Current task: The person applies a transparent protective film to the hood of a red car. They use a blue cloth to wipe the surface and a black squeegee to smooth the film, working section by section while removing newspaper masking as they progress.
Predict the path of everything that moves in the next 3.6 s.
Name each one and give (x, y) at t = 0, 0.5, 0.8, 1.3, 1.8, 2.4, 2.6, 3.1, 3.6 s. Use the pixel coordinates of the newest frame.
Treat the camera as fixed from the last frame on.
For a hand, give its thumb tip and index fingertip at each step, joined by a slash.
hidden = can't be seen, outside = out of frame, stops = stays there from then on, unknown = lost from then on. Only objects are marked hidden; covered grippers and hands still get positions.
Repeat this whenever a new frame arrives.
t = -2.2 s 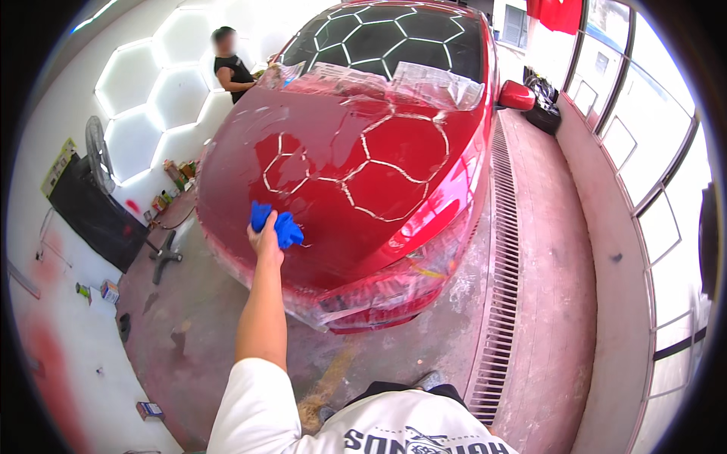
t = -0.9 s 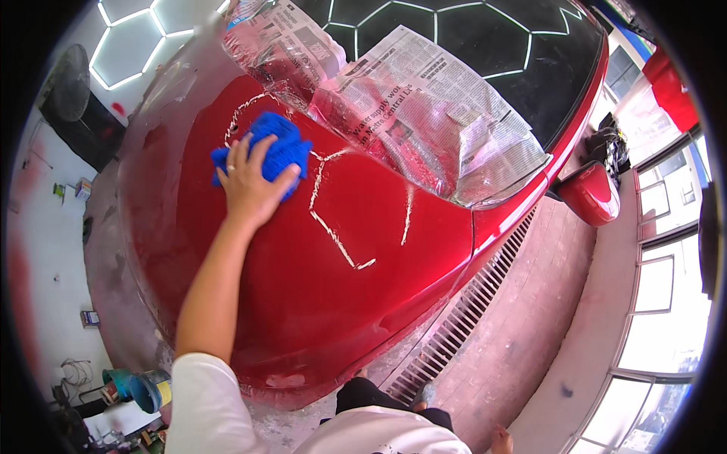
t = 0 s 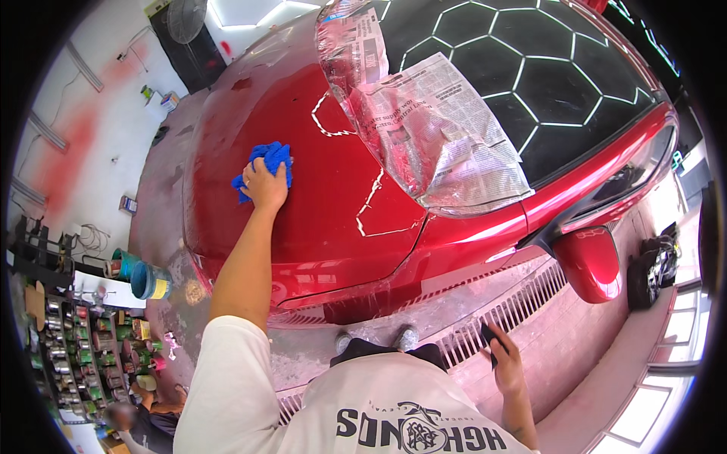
blue microfiber cloth: (267, 168) (347, 188) (346, 186) (342, 185) (338, 184) (291, 166) (258, 152) (260, 157) (301, 142)
black squeegee pad: (488, 342) (400, 226) (416, 209) (403, 227) (401, 226) (368, 170) (328, 116) (337, 133) (347, 154)
left hand: (282, 165)/(262, 160) (369, 203)/(348, 180) (369, 202)/(349, 179) (366, 201)/(344, 179) (363, 200)/(344, 176) (316, 168)/(298, 158) (281, 148)/(264, 143) (279, 158)/(262, 150) (324, 160)/(311, 145)
right hand: (496, 339)/(489, 325) (389, 250)/(396, 220) (393, 230)/(412, 203) (385, 245)/(400, 215) (390, 253)/(395, 222) (365, 205)/(361, 174) (323, 135)/(327, 116) (304, 61)/(310, 58) (343, 184)/(345, 157)

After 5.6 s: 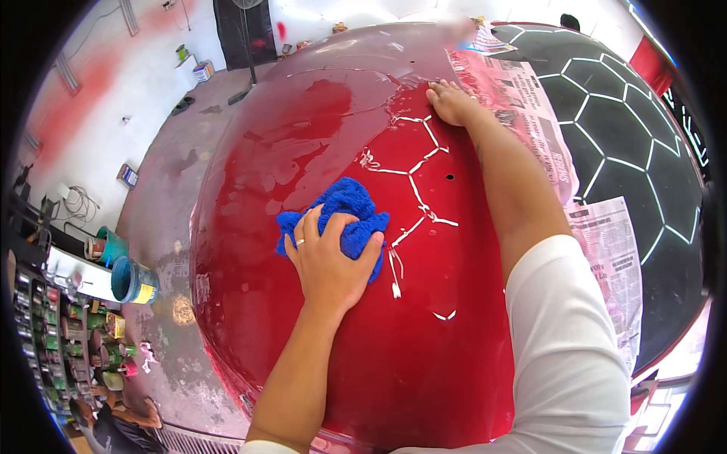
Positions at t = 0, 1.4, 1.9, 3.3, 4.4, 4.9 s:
black squeegee pad: hidden (446, 96) (531, 371) (514, 370) (488, 353) (434, 161)
left hand: (373, 239)/(348, 223) (377, 232)/(354, 214) (381, 221)/(356, 202) (380, 222)/(357, 202) (373, 223)/(350, 202) (376, 230)/(352, 210)
right hand: (425, 92)/(429, 83) (439, 105)/(441, 93) (514, 405)/(524, 370) (499, 407)/(507, 371) (476, 392)/(485, 353) (433, 187)/(434, 159)

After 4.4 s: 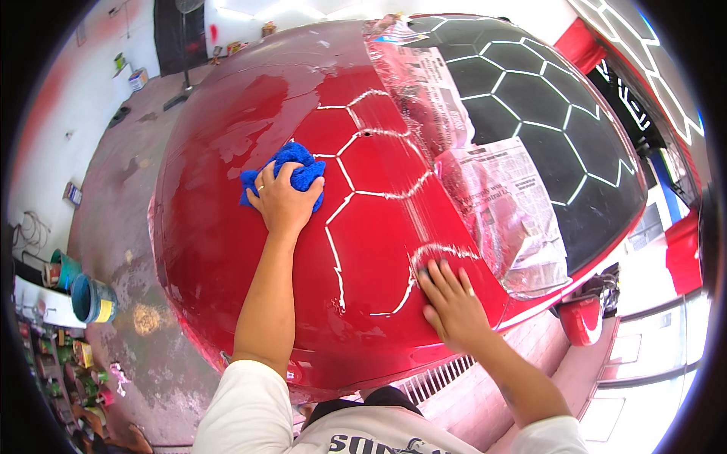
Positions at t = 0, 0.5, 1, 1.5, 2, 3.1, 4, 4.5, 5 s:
blue microfiber cloth: (286, 174) (287, 169) (294, 172) (289, 174) (289, 171) (462, 273) (354, 208) (338, 187) (426, 231)
black squeegee pad: (427, 274) (362, 133) (352, 94) hidden hidden (529, 328) (430, 323) (496, 326) (510, 290)
left hand: (317, 182)/(298, 168) (320, 187)/(300, 174) (326, 190)/(305, 175) (322, 181)/(301, 166) (325, 188)/(306, 174) (455, 297)/(449, 275) (433, 306)/(428, 304) (367, 203)/(332, 159) (423, 245)/(407, 236)
right hand: (426, 309)/(424, 274) (362, 152)/(362, 132) (348, 103)/(351, 91) unknown

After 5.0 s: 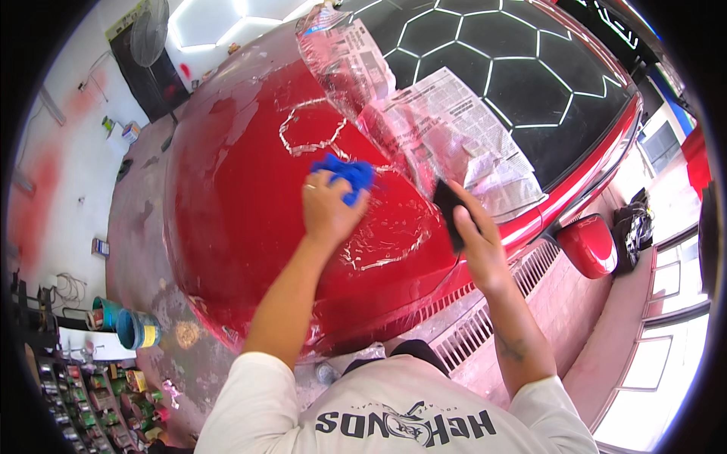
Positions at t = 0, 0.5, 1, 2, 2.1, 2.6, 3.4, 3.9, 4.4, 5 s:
blue microfiber cloth: (345, 178) (232, 192) (204, 186) (203, 183) (200, 185) (203, 181) (204, 182) (201, 183) (205, 179) (208, 179)
black squeegee pad: (451, 213) (405, 251) (341, 181) (302, 138) (330, 187) (301, 151) (290, 143) (319, 192) (342, 225) (374, 270)
left hand: (364, 194)/(347, 189) (254, 190)/(237, 194) (229, 173)/(218, 181) (230, 174)/(219, 180) (229, 174)/(217, 180) (234, 173)/(223, 178) (232, 176)/(221, 182) (233, 175)/(223, 180) (235, 179)/(224, 185) (239, 171)/(228, 176)
right hand: (454, 210)/(447, 187) (410, 290)/(397, 264) (345, 216)/(337, 188) (302, 165)/(301, 142) (335, 224)/(328, 195) (304, 178)/(301, 155) (288, 170)/(288, 148) (323, 229)/(317, 199) (261, 89)/(266, 79) (372, 312)/(365, 276)

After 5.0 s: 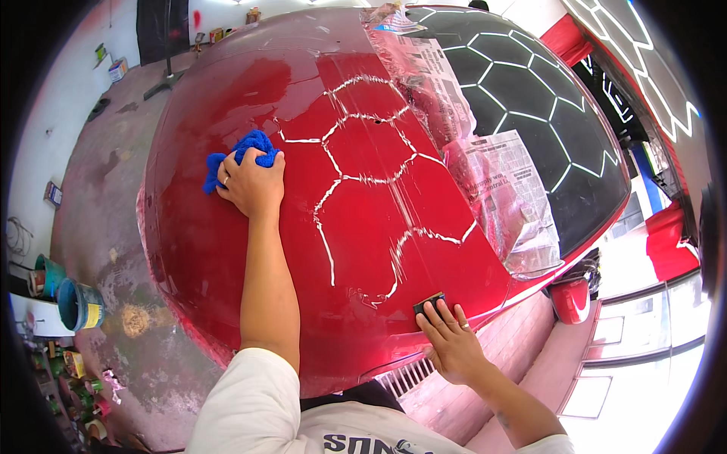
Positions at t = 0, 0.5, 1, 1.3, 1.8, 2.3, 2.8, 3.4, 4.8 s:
black squeegee pad: (429, 306) (389, 228) (348, 153) (440, 298) (331, 76) (368, 161) (415, 217) hidden hidden
right hand: (423, 346)/(420, 312) (308, 91)/(313, 81) (342, 187)/(342, 158) (435, 341)/(431, 309) (323, 85)/(327, 77) (364, 195)/(363, 168) (412, 256)/(408, 224) (328, 76)/(331, 70) (321, 94)/(324, 84)

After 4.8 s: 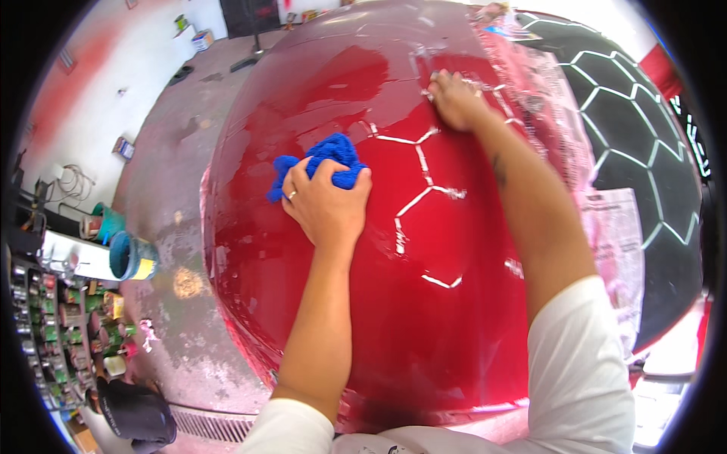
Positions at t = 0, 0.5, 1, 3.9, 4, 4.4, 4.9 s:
black squeegee pad: hidden (489, 368) (433, 109) hidden hidden (419, 87) (483, 367)
right hand: (428, 93)/(432, 81) (465, 405)/(477, 372) (428, 134)/(433, 113) (411, 108)/(417, 91) (408, 92)/(414, 78) (412, 101)/(418, 87) (462, 408)/(470, 376)

